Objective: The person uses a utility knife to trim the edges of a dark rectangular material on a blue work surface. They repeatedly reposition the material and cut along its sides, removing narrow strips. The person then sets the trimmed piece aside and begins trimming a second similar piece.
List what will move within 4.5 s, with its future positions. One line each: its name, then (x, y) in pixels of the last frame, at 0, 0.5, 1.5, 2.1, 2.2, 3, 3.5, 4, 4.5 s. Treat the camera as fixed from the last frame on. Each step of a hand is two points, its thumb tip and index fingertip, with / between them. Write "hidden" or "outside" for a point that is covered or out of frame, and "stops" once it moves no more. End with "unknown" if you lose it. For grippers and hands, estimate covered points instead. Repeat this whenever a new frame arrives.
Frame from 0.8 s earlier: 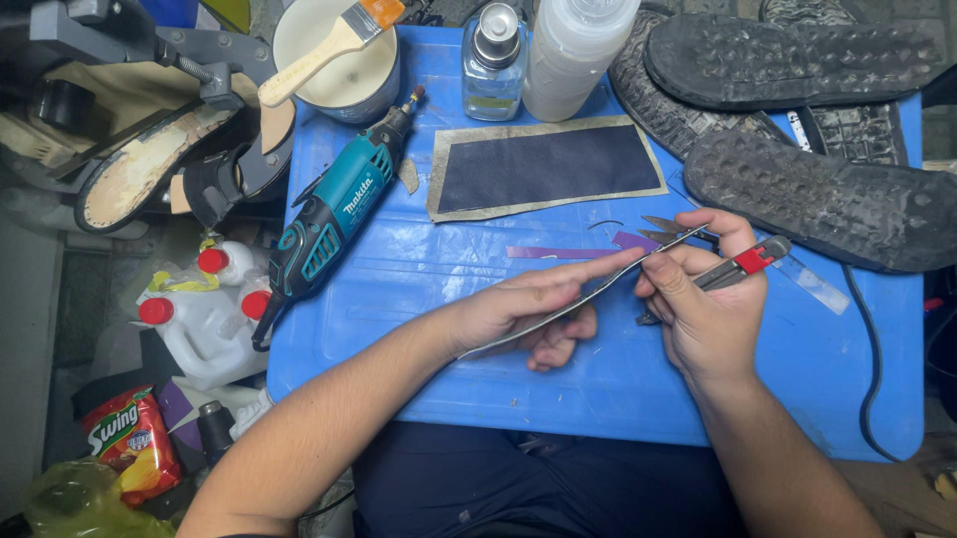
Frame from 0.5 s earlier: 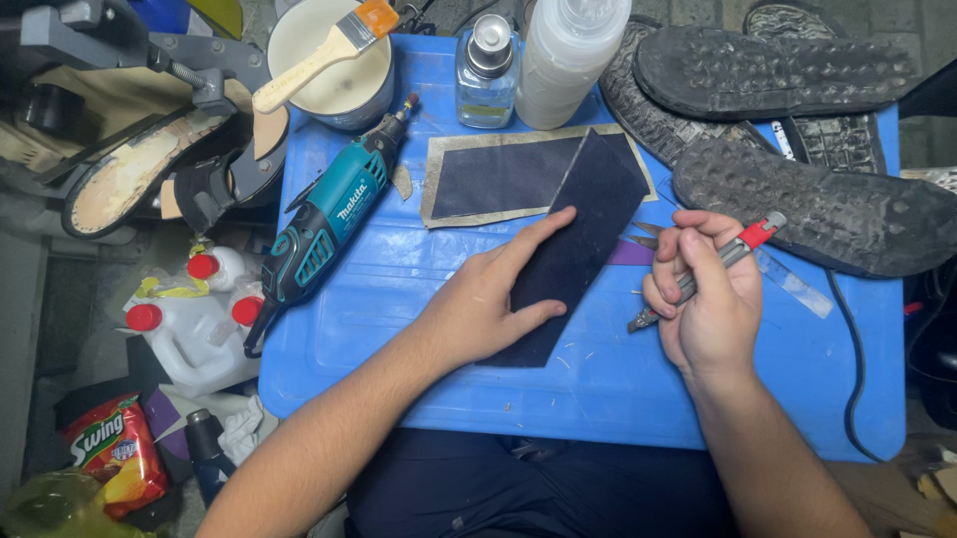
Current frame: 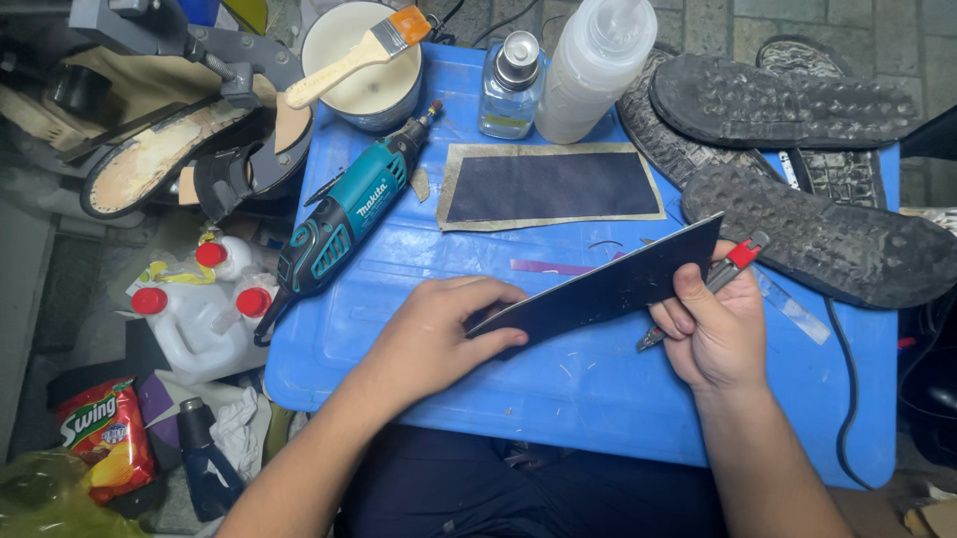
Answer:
dark navy trimmed panel: (601, 290) (580, 313) (481, 354) (594, 306) (616, 302) (813, 141) (794, 148) stops
dark panel with beige border: (550, 187) (550, 187) (550, 187) (550, 187) (550, 187) (541, 248) (536, 343) (568, 338) (546, 367)
gray and red utility knife: (706, 288) (698, 293) (682, 297) (685, 323) (699, 320) (899, 173) (650, 299) (696, 302) (730, 326)
left hand: (520, 338)/(523, 304) (472, 361)/(478, 337) (398, 285)/(408, 252) (557, 189)/(543, 166) (582, 197)/(565, 172) (536, 267)/(484, 225) (519, 336)/(531, 280) (475, 355)/(479, 295) (520, 295)/(530, 240)
right hand: (689, 267)/(696, 253) (688, 261)/(686, 253) (675, 256)/(662, 240) (652, 355)/(627, 287) (661, 358)/(657, 288) (836, 178)/(860, 179) (619, 337)/(608, 303) (654, 321)/(656, 292) (753, 290)/(706, 312)

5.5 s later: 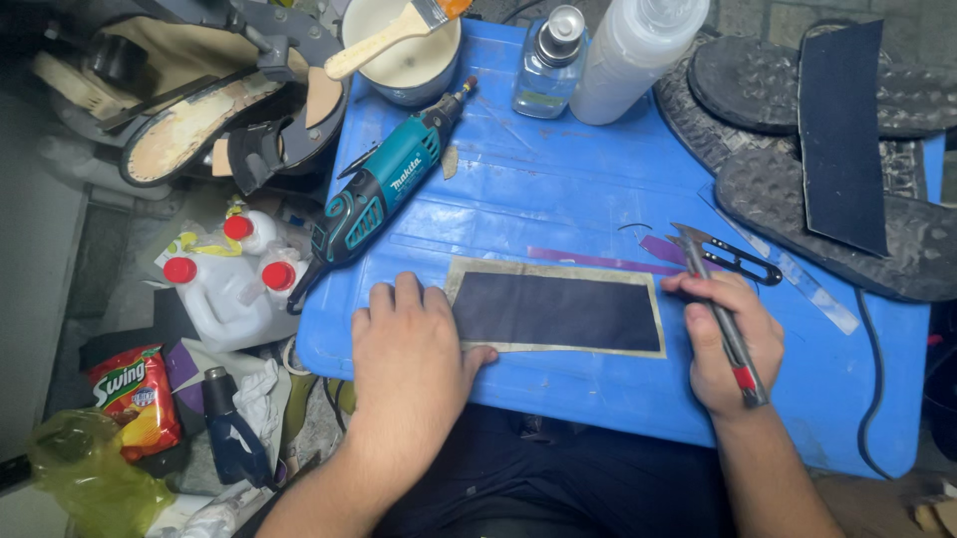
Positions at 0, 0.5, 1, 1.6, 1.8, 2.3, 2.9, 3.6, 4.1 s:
dark panel with beige border: (553, 309) (531, 339) (529, 333) (588, 340) stops
gray and red utility knife: (719, 317) (743, 321) (641, 340) (670, 270) (647, 266) (622, 264) (612, 269) (609, 279) (616, 289)
left hand: (487, 359)/(443, 309) (517, 394)/(511, 329) (525, 311)/(492, 238) (580, 278)/(557, 226) (571, 293)/(558, 234) (575, 285)/(554, 226) stops
right hand: (693, 303)/(686, 284) (733, 307)/(732, 263) (600, 327)/(594, 302) (634, 251)/(642, 219) (613, 250)/(609, 224) (592, 244)/(590, 224) (582, 248)/(584, 229) (580, 259)/(584, 244) (584, 269)/(587, 256)

